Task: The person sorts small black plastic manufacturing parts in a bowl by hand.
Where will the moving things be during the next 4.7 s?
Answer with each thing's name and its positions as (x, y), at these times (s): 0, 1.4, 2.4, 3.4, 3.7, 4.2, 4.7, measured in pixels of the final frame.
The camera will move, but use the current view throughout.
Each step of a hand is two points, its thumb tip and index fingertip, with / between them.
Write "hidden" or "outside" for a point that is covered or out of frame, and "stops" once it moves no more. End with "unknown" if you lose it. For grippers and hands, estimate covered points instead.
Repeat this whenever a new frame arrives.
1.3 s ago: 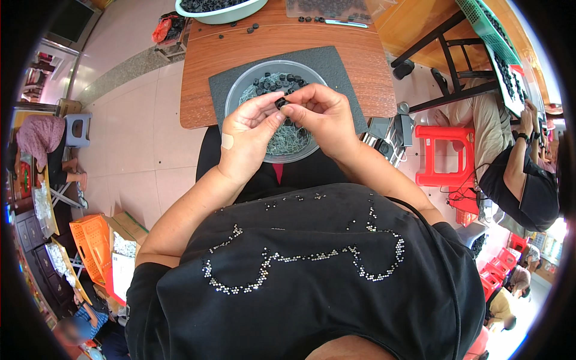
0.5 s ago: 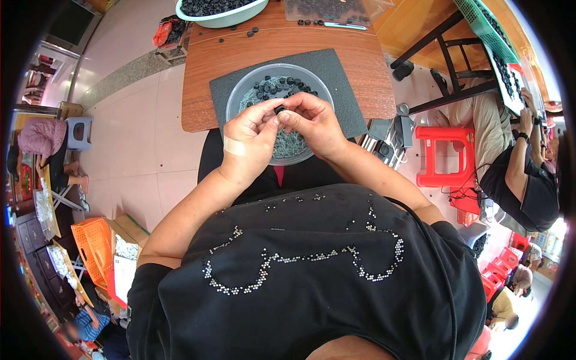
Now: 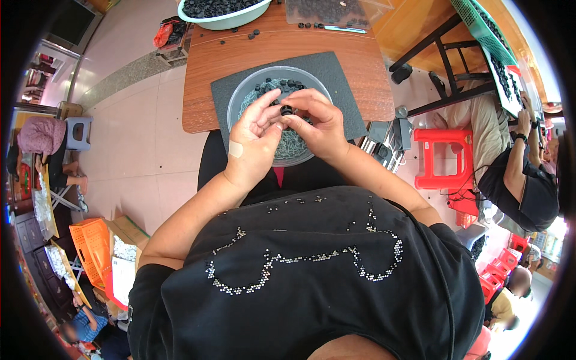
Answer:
left hand: (284, 121)/(284, 92) (276, 122)/(275, 116) (276, 125)/(273, 122) (297, 113)/(300, 106) (294, 110)/(295, 111) (285, 104)/(293, 103) (289, 109)/(292, 115)
right hand: (289, 115)/(290, 102) (300, 113)/(299, 110) (307, 102)/(304, 97) (304, 109)/(305, 110) (302, 114)/(302, 114) (303, 109)/(303, 110) (302, 109)/(304, 108)

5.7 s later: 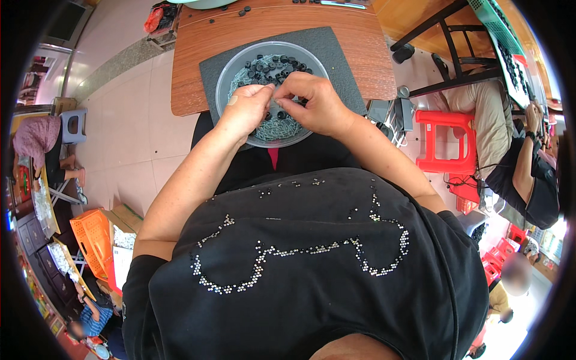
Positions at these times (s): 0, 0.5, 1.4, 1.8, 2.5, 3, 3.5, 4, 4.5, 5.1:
small black plastic insert: hidden (267, 92) (270, 95) (266, 100) (271, 80) (273, 82) (280, 77) (274, 86) stops
black round plastic cap: hidden hidden hidden hidden hidden hidden (255, 96) (264, 88) (271, 86) (271, 82)
thin metal wire spring: (274, 97) (283, 76) (273, 90) hidden hidden hidden hidden hidden hidden hidden
left hand: (275, 83)/(272, 99) (270, 95)/(278, 82) (272, 98)/(277, 75) (273, 99)/(277, 79) (267, 82)/(270, 70) (263, 89)/(266, 78) (263, 100)/(259, 92) (271, 92)/(269, 79) (273, 92)/(275, 75) (267, 83)/(271, 68)
right hand: (286, 95)/(283, 91) (291, 77)/(289, 75) (280, 90)/(283, 87) (282, 98)/(280, 95) (281, 84)/(279, 75) (285, 88)/(284, 76) (284, 82)/(284, 72) (282, 91)/(281, 81) (283, 88)/(283, 77) (285, 90)/(284, 77)

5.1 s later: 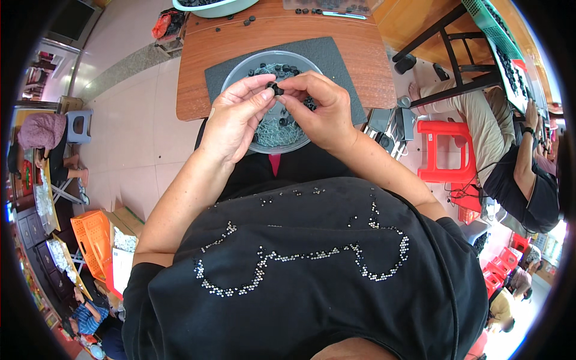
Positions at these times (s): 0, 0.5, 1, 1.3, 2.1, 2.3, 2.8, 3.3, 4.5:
black round plastic cap: (274, 88) (274, 86) (274, 87) (275, 88) (274, 96) (277, 101) (272, 102) stops
left hand: (270, 89)/(274, 75) (262, 85)/(270, 76) (263, 86)/(272, 74) (266, 88)/(273, 76) (274, 95)/(287, 89) (274, 98)/(288, 98) (268, 94)/(287, 100) (262, 97)/(285, 99) (263, 96)/(287, 89)
right hand: (287, 96)/(286, 83) (286, 93)/(287, 80) (287, 93)/(287, 81) (290, 94)/(289, 85) (287, 102)/(287, 92) (283, 106)/(281, 91) (275, 104)/(272, 95) (274, 107)/(271, 96) (280, 109)/(276, 89)

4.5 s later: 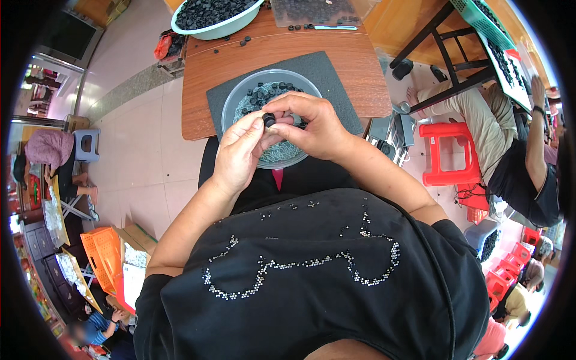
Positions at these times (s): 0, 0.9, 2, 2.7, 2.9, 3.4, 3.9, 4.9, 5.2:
small black plastic insert: hidden (264, 121) (279, 111) (271, 117) (277, 111) (274, 115) (275, 111) stops
black round plastic cap: (268, 119) (253, 103) (262, 110) (266, 112) stops
left hand: (259, 116)/(282, 107) (246, 102)/(259, 94) (251, 107)/(268, 102) (261, 111)/(273, 100) (258, 110)/(272, 99) (261, 113)/(276, 100) (262, 113)/(271, 97) stops
right hand: (276, 126)/(271, 109) (280, 121)/(273, 111) (288, 115)/(277, 103) (281, 122)/(274, 106) (282, 120)/(282, 105) stops

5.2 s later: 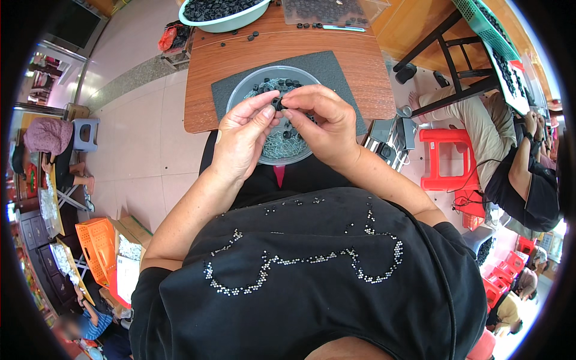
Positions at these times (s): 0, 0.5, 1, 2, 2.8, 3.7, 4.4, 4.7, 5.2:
left hand: (271, 108)/(278, 92) (271, 108)/(278, 91) (275, 110)/(283, 95) (274, 112)/(281, 96) (279, 114)/(281, 95) (276, 115)/(281, 101) (279, 122)/(288, 105) (278, 124)/(285, 104) (275, 124)/(280, 102)
right hand: (291, 112)/(291, 101) (293, 110)/(291, 98) (292, 113)/(288, 103) (286, 114)/(289, 102) (288, 113)/(289, 105) (283, 112)/(280, 102) (283, 118)/(277, 108) (284, 119)/(279, 103) (286, 119)/(280, 94)

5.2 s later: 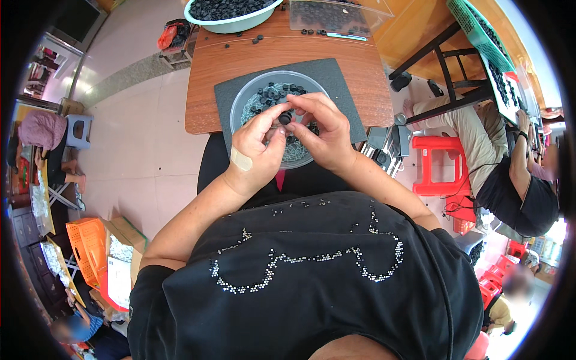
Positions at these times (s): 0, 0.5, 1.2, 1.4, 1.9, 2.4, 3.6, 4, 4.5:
black round plastic cap: (284, 118) (301, 105) (293, 130) (294, 132) (290, 149) (295, 141) hidden hidden hidden
left hand: (283, 128)/(289, 106) (278, 128)/(283, 102) (285, 123)/(299, 130) (285, 125)/(300, 133) (286, 141)/(297, 155) (286, 138)/(296, 145) (257, 130)/(264, 125) stops
right hand: (294, 123)/(291, 98) (307, 110)/(304, 99) (310, 128)/(297, 117) (311, 130)/(299, 116) (297, 156)/(294, 144) (306, 139)/(302, 132) (295, 102)/(294, 96) (274, 128)/(269, 121) (296, 123)/(294, 121)

